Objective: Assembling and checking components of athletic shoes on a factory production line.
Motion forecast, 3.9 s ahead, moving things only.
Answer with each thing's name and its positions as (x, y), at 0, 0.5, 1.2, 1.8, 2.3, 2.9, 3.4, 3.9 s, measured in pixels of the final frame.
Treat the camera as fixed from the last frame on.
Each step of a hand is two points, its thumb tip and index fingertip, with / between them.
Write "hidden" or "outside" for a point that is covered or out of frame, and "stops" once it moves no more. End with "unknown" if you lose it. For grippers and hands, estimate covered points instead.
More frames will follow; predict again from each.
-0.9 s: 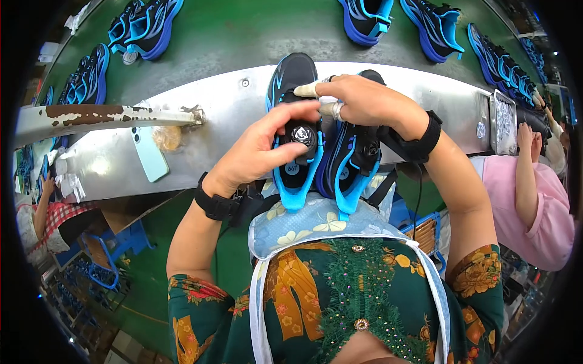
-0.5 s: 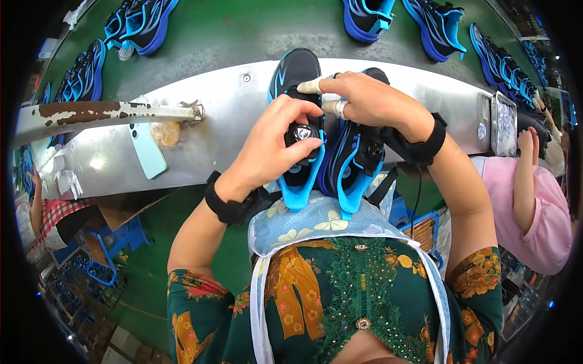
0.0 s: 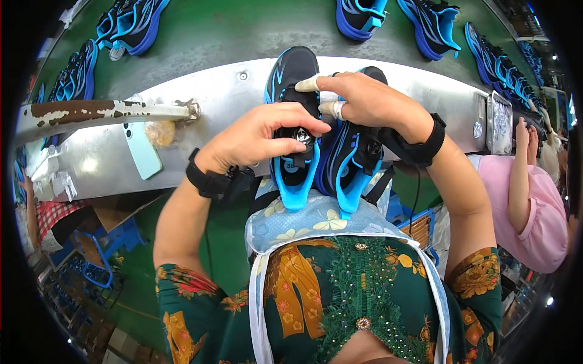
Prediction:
black and blue sneaker: (293, 124) (292, 125) (300, 119) (300, 120) (292, 113) (214, 60) (165, 17) (165, 17)
black and blue sneaker: (355, 144) (355, 144) (355, 144) (355, 144) (355, 144) (276, 73) outside outside
black and blue sneaker: (360, 15) (360, 15) (360, 15) (360, 15) (360, 15) (360, 15) outside (318, 74)
black and blue sneaker: (430, 25) (430, 25) (430, 25) (430, 25) (430, 25) (430, 25) (410, 14) (372, 136)
left hand: (302, 148)/(324, 122) (291, 150)/(307, 132) (287, 144)/(300, 153) (286, 148)/(301, 152) (324, 188)/(321, 139) (233, 94)/(237, 66) (347, 25)/(341, 13) (303, 146)/(313, 134)
right hand: (326, 110)/(302, 85) (325, 112)/(302, 85) (307, 148)/(296, 130) (323, 155)/(297, 129) (374, 155)/(365, 127) (400, 112)/(396, 89) (420, 48)/(423, 34) (334, 208)/(335, 189)

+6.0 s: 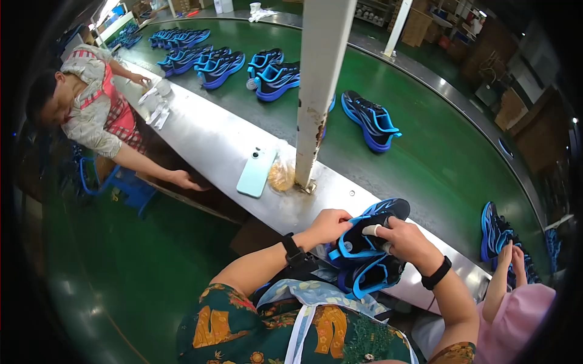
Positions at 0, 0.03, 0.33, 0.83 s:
black and blue sneaker: (369, 229) (369, 229) (374, 229) (387, 229)
left hand: (353, 230)/(352, 223) (353, 230)/(352, 223) (365, 245)/(357, 246) (361, 240)/(351, 245)
right hand: (386, 245)/(373, 230) (386, 247)/(373, 232) (382, 246)/(371, 225) (375, 239)/(383, 233)

